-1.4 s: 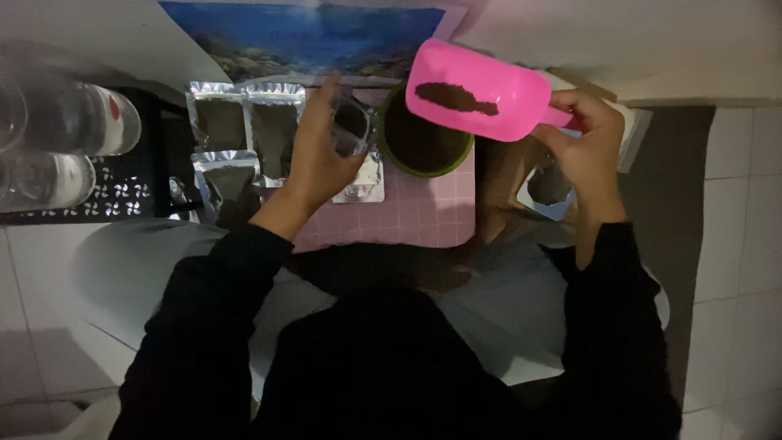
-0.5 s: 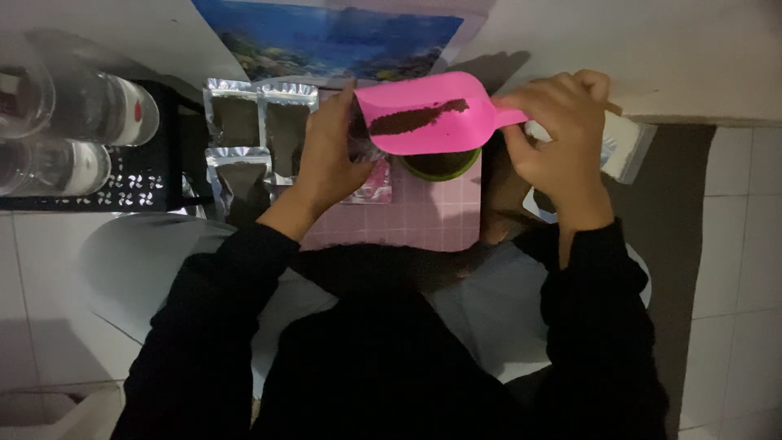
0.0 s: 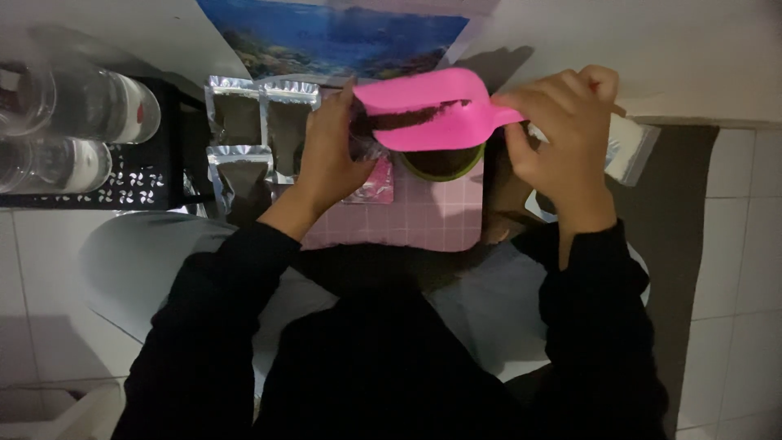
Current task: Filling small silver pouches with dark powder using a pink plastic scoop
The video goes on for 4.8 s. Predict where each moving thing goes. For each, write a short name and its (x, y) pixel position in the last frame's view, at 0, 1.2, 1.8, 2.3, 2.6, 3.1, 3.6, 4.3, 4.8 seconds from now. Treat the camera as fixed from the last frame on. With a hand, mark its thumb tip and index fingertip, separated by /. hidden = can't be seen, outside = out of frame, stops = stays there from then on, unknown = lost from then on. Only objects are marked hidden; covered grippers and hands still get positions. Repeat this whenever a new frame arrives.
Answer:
pink plastic scoop: (434, 111) (434, 112) (487, 119) (472, 135) (461, 139) (485, 135) (504, 116) (476, 123) (447, 118)
silver zip pouch: (360, 137) (362, 136) (364, 128) (373, 132) (372, 133) (373, 131) (377, 133) (374, 131) (367, 135)
left hand: (377, 149)/(354, 76) (379, 148)/(357, 79) (386, 140)/(352, 78) (393, 147)/(363, 82) (393, 147)/(362, 84) (391, 145)/(374, 94) (399, 147)/(367, 78) (389, 149)/(369, 84) (386, 156)/(364, 80)
right hand: (519, 105)/(492, 111) (513, 104)/(492, 110) (534, 135)/(530, 112) (514, 148)/(504, 130) (498, 148)/(491, 131) (523, 160)/(524, 137) (537, 157)/(549, 132) (544, 143)/(539, 124) (526, 127)/(509, 120)

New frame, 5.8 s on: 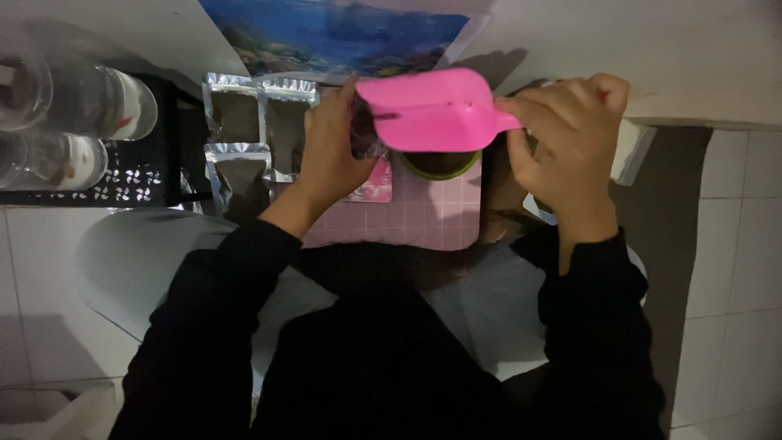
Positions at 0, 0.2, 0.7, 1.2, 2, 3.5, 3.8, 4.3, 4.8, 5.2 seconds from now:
pink plastic scoop: (435, 111) (434, 112) (471, 92) (471, 127) (488, 127) (434, 109) (426, 113) (469, 123) (476, 153) (476, 153)
silver zip pouch: (363, 132) (364, 134) (364, 128) (366, 129) (364, 125) (365, 138) (363, 141) (356, 123) (343, 143) (383, 158)
left hand: (380, 144)/(355, 77) (379, 145)/(354, 77) (375, 151)/(350, 74) (383, 144)/(352, 77) (380, 142)/(351, 73) (381, 149)/(358, 83) (377, 148)/(353, 79) (378, 145)/(345, 87) (378, 159)/(323, 118) (345, 150)/(343, 138)
right hand: (521, 110)/(497, 113) (512, 106)/(492, 114) (530, 115)/(531, 88) (516, 137)/(501, 125) (527, 158)/(533, 131) (518, 111)/(497, 112) (505, 108)/(485, 120) (506, 137)/(506, 120) (389, 193)/(388, 137) (428, 142)/(412, 150)

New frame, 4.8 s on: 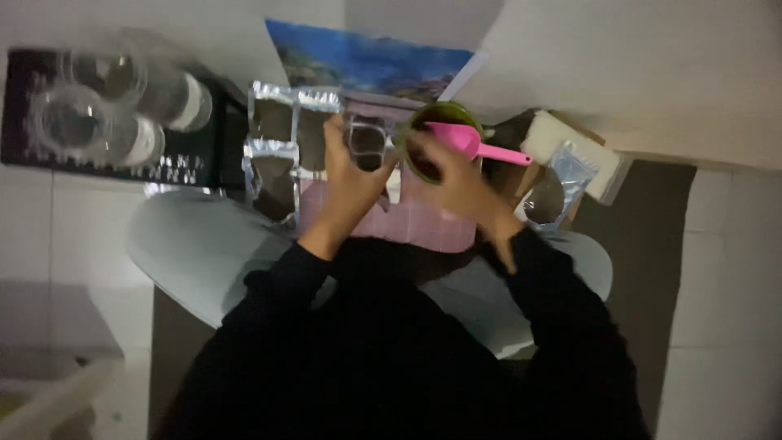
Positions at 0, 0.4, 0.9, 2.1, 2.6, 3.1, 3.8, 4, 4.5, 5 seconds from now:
silver zip pouch: (368, 142) (400, 160) (448, 149) (433, 171) (443, 176) (446, 182) (409, 181) (391, 176) (372, 186) (335, 184)
left hand: (395, 157)/(354, 120) (370, 146)/(369, 137) (385, 154)/(398, 155) (416, 140)/(411, 125) (423, 146)/(417, 142) (431, 148)/(428, 143) (363, 140)/(365, 145) (364, 148)/(356, 138) (350, 170)/(357, 182) (326, 190)/(318, 178)
right hand: (402, 184)/(404, 139) (437, 148)/(423, 154) (467, 141)/(462, 150) (432, 151)/(451, 166) (447, 140)/(455, 158) (434, 144)/(445, 155) (410, 156)/(411, 143) (398, 190)/(399, 172) (395, 163)/(397, 184) (353, 204)/(360, 192)

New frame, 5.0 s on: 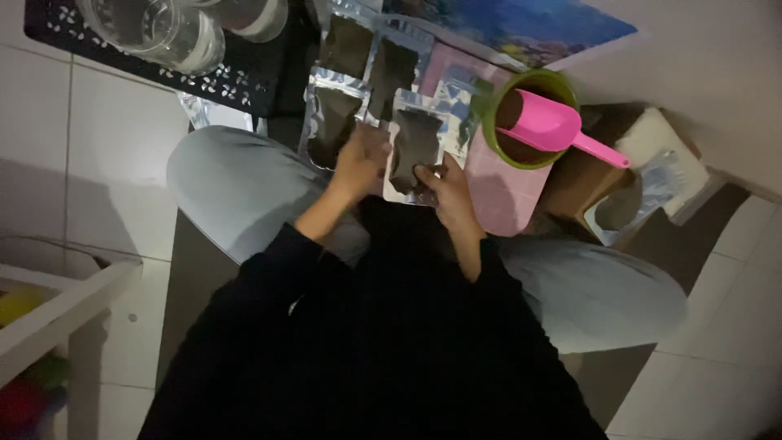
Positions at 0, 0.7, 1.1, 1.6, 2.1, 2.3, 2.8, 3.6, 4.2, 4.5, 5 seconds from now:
silver zip pouch: (415, 149) (375, 132) (376, 128) (383, 139) (395, 149) stops
silver zip pouch: (456, 104) (456, 104) (456, 104) (456, 104) (456, 104) (451, 117) (463, 117) (658, 126) (697, 148) (689, 135) (668, 132)
left hand: (389, 146)/(380, 129) (342, 175)/(353, 128) (358, 168)/(358, 124) (371, 170)/(366, 134) (379, 144)/(367, 128) (392, 132)/(386, 123) (406, 127)/(408, 110) (498, 105)/(501, 94) (599, 140)/(611, 119) (606, 142)/(604, 129) (569, 127)/(571, 125)
right hand: (416, 167)/(424, 155) (375, 149)/(387, 145) (380, 153)/(398, 150) (397, 159)/(403, 158) (460, 113)/(450, 67) (465, 93)/(457, 71) (481, 77)/(483, 88) (649, 97)/(646, 113) (589, 133)/(608, 145) (576, 130)/(578, 141) (553, 130)/(562, 137)

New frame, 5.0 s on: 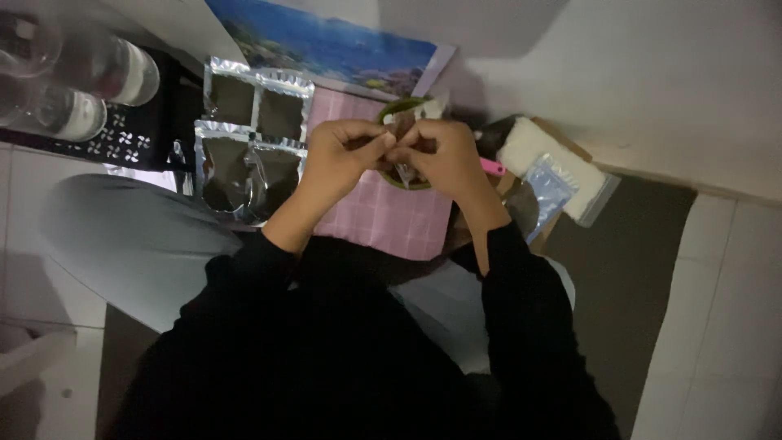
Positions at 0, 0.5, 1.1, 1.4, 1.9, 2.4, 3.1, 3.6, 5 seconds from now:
pink plastic scoop: (489, 166) (489, 166) (489, 166) (489, 166) (489, 166) (489, 166) (489, 166) (489, 166) (431, 145)
silver zip pouch: (413, 125) (414, 117) (362, 153) (343, 159) (334, 199) (335, 179) (321, 177) (349, 167) (311, 116)
left hand: (392, 140)/(396, 138) (383, 148)/(386, 150) (363, 181)/(365, 187) (339, 194)/(343, 194) (344, 210)/(343, 208) (348, 216)/(334, 217) (342, 157)/(346, 121) (365, 191)/(363, 137) (342, 147)/(342, 84)
right hand: (390, 145)/(401, 151) (391, 146)/(392, 148) (379, 179)/(375, 184) (350, 208)/(352, 204) (354, 209)/(351, 209) (362, 198)/(354, 169) (365, 143)/(389, 154) (367, 165)/(373, 152) (472, 166)/(472, 155)

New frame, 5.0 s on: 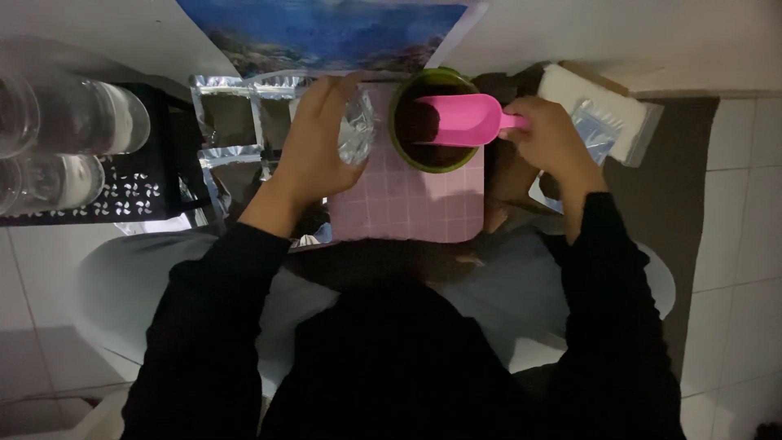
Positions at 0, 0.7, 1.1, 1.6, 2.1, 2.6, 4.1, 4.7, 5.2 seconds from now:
pink plastic scoop: (468, 121) (489, 97) (489, 91) (432, 90) (426, 91) (428, 94) (428, 95) (430, 92) (473, 80)
left hand: (371, 147)/(361, 76) (364, 142)/(362, 76) (366, 135)/(355, 67) (378, 131)/(349, 57) (375, 129)/(346, 58) (376, 133)/(348, 57) (373, 121)/(347, 58) (370, 139)/(344, 57) (371, 119)/(343, 56)
right hand: (505, 132)/(502, 119) (531, 132)/(539, 119) (537, 117)/(545, 100) (512, 104)/(517, 84) (513, 106)/(513, 90) (515, 108)/(515, 87) (518, 112)/(512, 94) (517, 110)/(508, 94) (537, 112)/(539, 83)

